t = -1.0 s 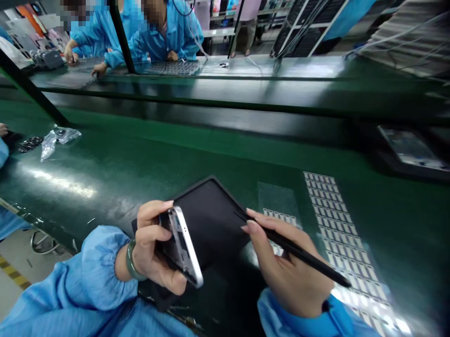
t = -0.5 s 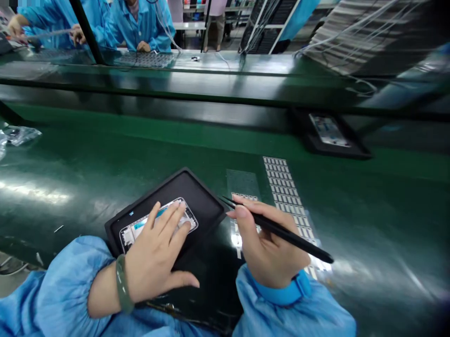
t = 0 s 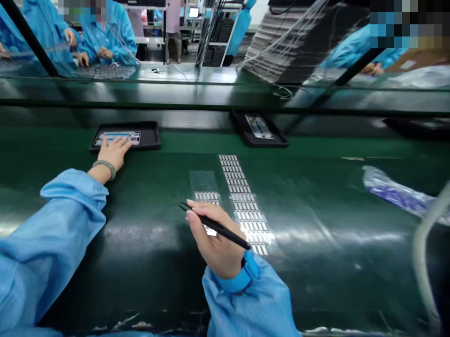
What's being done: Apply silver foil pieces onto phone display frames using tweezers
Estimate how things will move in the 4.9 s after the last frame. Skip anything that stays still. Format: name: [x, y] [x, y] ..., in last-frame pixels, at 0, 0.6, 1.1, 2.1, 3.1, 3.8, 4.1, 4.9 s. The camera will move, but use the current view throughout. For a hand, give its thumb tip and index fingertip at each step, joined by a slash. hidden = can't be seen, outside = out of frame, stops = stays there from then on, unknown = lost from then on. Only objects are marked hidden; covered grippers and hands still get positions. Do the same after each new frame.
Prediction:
black tweezers: [215, 226] [270, 224] [331, 266] [304, 268] [303, 291] [313, 258] [316, 253] [297, 234]
black tray: [127, 137] [66, 131] stops
phone display frame: [118, 139] [56, 130] stops
long sheet of silver foil pieces: [243, 203] [243, 203] [243, 203] [232, 200] [235, 202] [239, 202] stops
small silver foil piece: hidden hidden hidden hidden hidden [271, 252] [286, 252] [252, 220]
left hand: [122, 152]/[133, 144] [196, 234]/[207, 221] [216, 245]/[222, 235] [264, 315]/[263, 278] [260, 308]/[264, 278] [266, 301]/[267, 284] [270, 310]/[266, 286] unknown
right hand: [191, 214]/[192, 211] [246, 213]/[251, 213] [295, 243]/[301, 247] [290, 254]/[272, 254] [315, 260]/[305, 278] [287, 243]/[295, 246] [306, 237]/[306, 243] [279, 223]/[280, 226]

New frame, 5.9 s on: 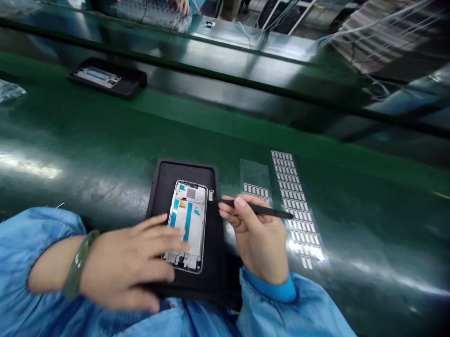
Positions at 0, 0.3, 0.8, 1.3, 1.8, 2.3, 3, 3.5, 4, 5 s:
black tweezers: [255, 208] [237, 191] [225, 195] [223, 201] [223, 201] [223, 201] [226, 199] [220, 179] stops
black tray: [186, 229] [183, 226] [187, 211] stops
small silver foil piece: [211, 195] [200, 180] [188, 184] [185, 189] stops
left hand: [160, 287]/[173, 272] [180, 210]/[184, 190] [177, 213]/[181, 199] [178, 214]/[181, 200] [179, 214]/[182, 200] [179, 214]/[182, 200] [182, 208]/[187, 194] stops
right hand: [235, 198]/[238, 197] [221, 180]/[225, 181] [203, 187]/[211, 191] [199, 198]/[207, 195] [198, 198]/[206, 194] [198, 198]/[205, 194] [202, 195]/[210, 191] [198, 181]/[204, 176] [195, 184]/[201, 179] [197, 185]/[203, 179]

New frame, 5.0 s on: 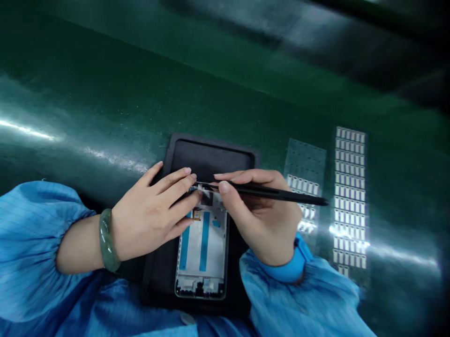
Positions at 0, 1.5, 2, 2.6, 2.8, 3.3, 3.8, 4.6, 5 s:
black tweezers: [263, 192] [250, 195] [255, 193] [255, 197] [270, 198] [262, 202] [262, 202] [262, 194] [264, 195]
right hand: [220, 186]/[231, 181] [211, 187]/[216, 183] [212, 187]/[218, 179] [214, 188]/[221, 183] [224, 188]/[237, 184] [217, 193]/[226, 188] [218, 193]/[226, 187] [218, 187]/[228, 179] [220, 187]/[229, 179]

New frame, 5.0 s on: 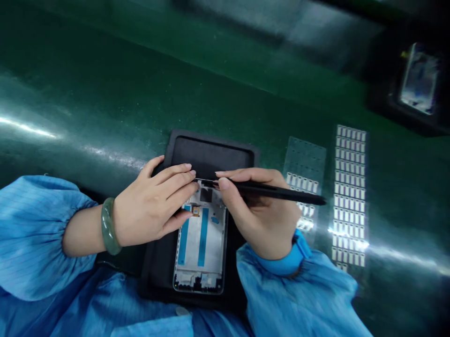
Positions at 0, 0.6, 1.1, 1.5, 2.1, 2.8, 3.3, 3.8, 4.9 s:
black tweezers: [263, 191] [253, 190] [247, 186] [425, 241] outside outside [232, 312] outside outside
black tray: [200, 219] [200, 219] [200, 219] [201, 230] [216, 112] outside stops
phone display frame: [200, 236] [200, 236] [200, 236] [202, 248] [201, 120] hidden hidden hidden hidden
left hand: [193, 209]/[199, 187] [191, 209]/[198, 187] [187, 205]/[197, 191] [215, 246]/[219, 209] [189, 155]/[196, 161] [230, 150]/[221, 140] [246, 219]/[239, 212] [245, 223]/[237, 222] [301, 307]/[322, 291]
right hand: [220, 184]/[229, 176] [216, 184]/[221, 177] [214, 182]/[218, 177] [333, 192]/[350, 197] [386, 274]/[419, 287] [391, 297]/[380, 294] [244, 286]/[225, 265] [286, 317]/[277, 299] outside/[397, 322]

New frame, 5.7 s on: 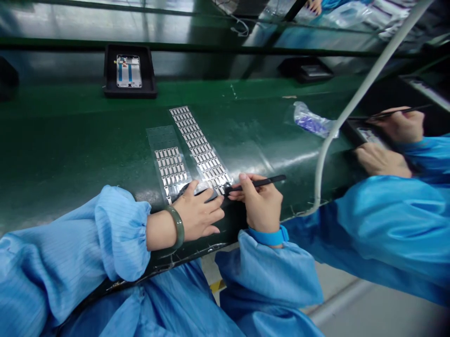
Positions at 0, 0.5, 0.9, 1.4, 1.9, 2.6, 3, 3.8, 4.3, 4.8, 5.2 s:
black tweezers: [256, 183] [248, 179] [245, 181] [236, 182] [248, 171] [194, 185] [176, 187] [114, 165] stops
black tray: [130, 72] [130, 72] [130, 72] [130, 72] [93, 70] [81, 196] [93, 203] [110, 214] stops
phone display frame: [129, 71] [129, 71] [129, 71] [129, 71] [90, 69] [80, 193] [91, 204] [109, 222] stops
small silver foil piece: [225, 189] [214, 178] [199, 169] [193, 170] [210, 159] [152, 188] [134, 198] [87, 185] stops
left hand: [219, 228]/[219, 212] [212, 181]/[210, 180] [195, 170]/[198, 171] [191, 172]/[194, 177] [93, 102]/[99, 95] [83, 249]/[97, 241] unknown
right hand: [241, 173]/[242, 175] [245, 169]/[239, 172] [220, 173]/[226, 168] [210, 176]/[214, 170] [242, 163]/[240, 162] [173, 187]/[178, 177] [153, 189]/[158, 182] [94, 170]/[105, 168] [97, 172]/[107, 171] stops

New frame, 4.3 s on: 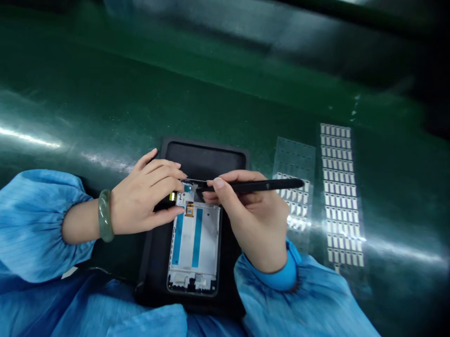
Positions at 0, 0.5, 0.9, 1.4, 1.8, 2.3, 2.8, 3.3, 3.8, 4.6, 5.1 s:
left hand: [180, 205]/[180, 194] [180, 206]/[182, 194] [181, 204]/[188, 193] [185, 203]/[193, 190] [186, 204]/[194, 191] [186, 203]/[195, 190] [185, 203]/[195, 190] [185, 203]/[194, 190] [185, 203]/[193, 190] [185, 201]/[193, 189] [188, 216]/[193, 189]
right hand: [215, 179]/[220, 179] [213, 177]/[219, 178] [211, 178]/[217, 178] [211, 182]/[217, 178] [219, 180]/[225, 170] [210, 180]/[213, 172] [208, 179]/[210, 172] [213, 179]/[217, 173] [208, 180]/[209, 174] [209, 175]/[214, 173] [210, 175]/[215, 172]

